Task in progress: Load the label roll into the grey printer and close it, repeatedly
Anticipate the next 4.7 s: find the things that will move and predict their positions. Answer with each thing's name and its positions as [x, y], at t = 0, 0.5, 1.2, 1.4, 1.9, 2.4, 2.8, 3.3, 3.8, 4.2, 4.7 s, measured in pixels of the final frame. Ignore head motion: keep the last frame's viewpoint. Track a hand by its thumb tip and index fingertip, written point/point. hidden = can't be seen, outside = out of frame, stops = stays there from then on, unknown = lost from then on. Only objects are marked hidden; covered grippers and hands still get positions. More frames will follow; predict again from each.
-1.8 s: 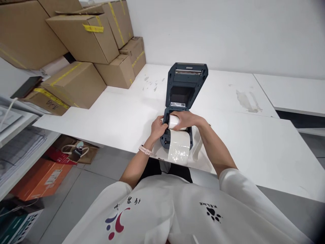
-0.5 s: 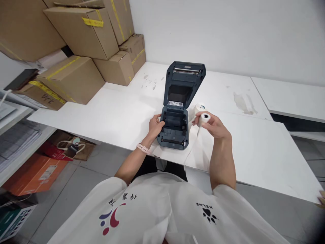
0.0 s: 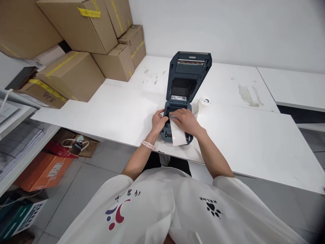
grey label printer with hinged lid: [179, 102] [180, 101] [180, 101] [180, 102] [179, 119] [179, 119] [179, 119] [180, 119] [182, 106] [180, 102] [180, 100]
left hand: [167, 119]/[165, 111] [170, 118]/[167, 110] [175, 133]/[163, 121] [175, 135]/[163, 121] [167, 126]/[161, 117] [167, 134]/[159, 127] [180, 146]/[177, 156] [153, 131]/[158, 135] [169, 118]/[165, 111] [168, 119]/[167, 108] [164, 119]/[165, 106]
right hand: [173, 119]/[171, 117] [170, 142]/[169, 129] [203, 102]/[205, 89] [201, 61]/[206, 46] [187, 129]/[186, 124] [187, 129]/[185, 127] [187, 130]/[181, 126] [182, 138]/[183, 126] [204, 82]/[213, 59] [187, 98]/[181, 96] [177, 126]/[169, 120]

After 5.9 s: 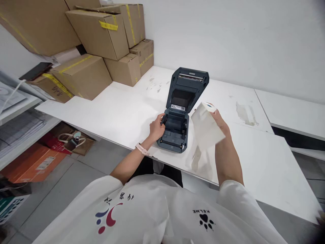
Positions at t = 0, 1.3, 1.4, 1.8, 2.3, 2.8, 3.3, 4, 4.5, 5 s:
grey label printer with hinged lid: [178, 110] [177, 110] [178, 110] [178, 110] [177, 118] [176, 127] [175, 127] [175, 127] [175, 127] [177, 114]
large white label roll: [206, 114] [172, 124] stops
left hand: [161, 125]/[165, 114] [162, 124]/[164, 115] [163, 124]/[164, 115] [169, 140]/[159, 127] [156, 134]/[156, 128] [163, 132]/[160, 125] [160, 141]/[157, 139] [154, 141]/[156, 144] [156, 135]/[159, 127] [163, 116]/[162, 107]
right hand: [201, 110]/[200, 104] [166, 146]/[164, 137] [164, 146]/[164, 137] [201, 105]/[202, 96] unknown

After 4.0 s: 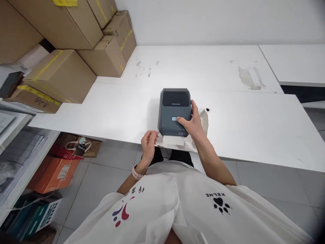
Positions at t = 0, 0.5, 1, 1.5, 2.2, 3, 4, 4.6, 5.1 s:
grey label printer with hinged lid: [175, 113] [175, 113] [174, 99] [175, 93] stops
large white label roll: [170, 111] [170, 111] [170, 111] [170, 111] [205, 94] [200, 96] stops
small white label roll: [207, 111] [207, 111] [207, 111] [207, 111] [207, 111] [207, 111] [172, 112] stops
left hand: [156, 132]/[159, 135] [156, 126]/[158, 117] [159, 104]/[156, 95] [161, 114]/[161, 108] [162, 114]/[161, 107] [161, 114]/[161, 107] [163, 114]/[161, 107] [167, 112]/[162, 105] [167, 112]/[162, 105]
right hand: [177, 117]/[191, 100] [196, 119]/[192, 110] [198, 86]/[207, 62] [181, 81]/[184, 64] [200, 104]/[196, 82] [212, 109]/[211, 99] [170, 115]/[168, 111] [170, 145]/[170, 128] [174, 135]/[169, 130]

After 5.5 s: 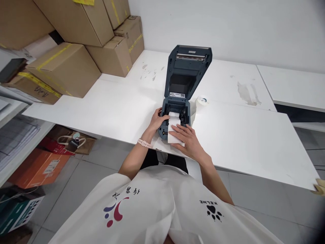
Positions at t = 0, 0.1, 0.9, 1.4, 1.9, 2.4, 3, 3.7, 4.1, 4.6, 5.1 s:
grey label printer with hinged lid: [178, 98] [178, 99] [180, 99] [177, 118] [176, 118] [177, 117] [178, 113] [178, 99] stops
small white label roll: [174, 116] [174, 116] [177, 122] [177, 122] [177, 122] [177, 122] [177, 122] [174, 115] [174, 119] [206, 119] [206, 119]
left hand: [169, 116]/[165, 108] [170, 115]/[165, 108] [172, 139]/[161, 122] [168, 127]/[161, 116] [165, 141]/[162, 140] [173, 143]/[172, 152] [153, 118]/[155, 117] [163, 116]/[162, 103] stops
right hand: [171, 143]/[169, 133] [171, 143]/[169, 133] [231, 46]/[201, 48] [185, 125]/[184, 117] [185, 126]/[183, 119] [181, 128]/[177, 124] [190, 121]/[197, 100] [177, 110]/[173, 110] [175, 122]/[168, 118] [206, 123]/[204, 117] [198, 107]/[200, 99]

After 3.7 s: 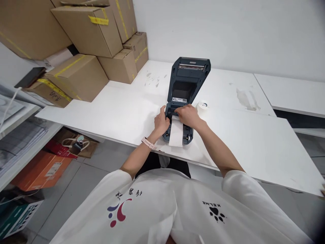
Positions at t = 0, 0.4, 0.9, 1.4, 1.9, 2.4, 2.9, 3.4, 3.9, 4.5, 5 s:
grey label printer with hinged lid: [180, 103] [181, 102] [181, 102] [181, 102] [180, 102] [180, 103] [180, 103] [181, 103] [181, 110] [180, 119] [180, 119]
large white label roll: [202, 108] [202, 108] [202, 108] [203, 108] [178, 112] [178, 116] stops
small white label roll: [177, 117] [177, 121] [207, 122] stops
left hand: [167, 119]/[166, 106] [165, 119]/[166, 106] [166, 119]/[166, 107] [166, 119]/[167, 106] [165, 119]/[166, 106] [167, 118]/[161, 108] [168, 117]/[163, 110] [175, 134]/[164, 123] [161, 127]/[159, 122] [170, 125]/[166, 118] [166, 132]/[163, 129]
right hand: [180, 113]/[176, 113] [178, 124]/[171, 120] [207, 126]/[206, 120] [199, 111]/[202, 103] [177, 120]/[175, 109] [173, 129]/[170, 120] [170, 142]/[169, 132] [194, 112]/[191, 108] unknown

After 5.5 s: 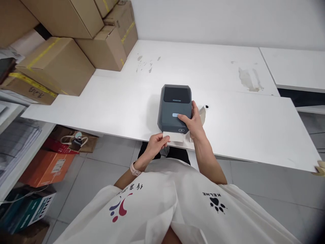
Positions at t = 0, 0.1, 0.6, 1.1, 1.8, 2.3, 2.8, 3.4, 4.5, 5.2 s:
grey label printer with hinged lid: [176, 109] [176, 111] [175, 110] [176, 100] [176, 89] stops
large white label roll: [174, 105] [174, 105] [174, 105] [174, 105] [173, 104] [205, 93] [202, 93] stops
small white label roll: [206, 108] [206, 108] [206, 108] [206, 108] [206, 108] [206, 108] [206, 108] [207, 107] [173, 110] [173, 110]
left hand: [170, 136]/[166, 144] [166, 135]/[163, 142] [157, 120]/[159, 112] [158, 100]/[156, 89] [162, 109]/[161, 102] [162, 109]/[161, 102] [162, 110]/[162, 102] [162, 109]/[162, 102] [167, 108]/[163, 101] [170, 129]/[159, 115]
right hand: [179, 115]/[193, 101] [178, 114]/[193, 98] [192, 120]/[193, 109] [197, 97]/[207, 77] [169, 108]/[167, 96] [200, 103]/[196, 81] [197, 96]/[203, 84] [202, 111]/[198, 106] [170, 129]/[165, 122] [211, 37]/[201, 29]

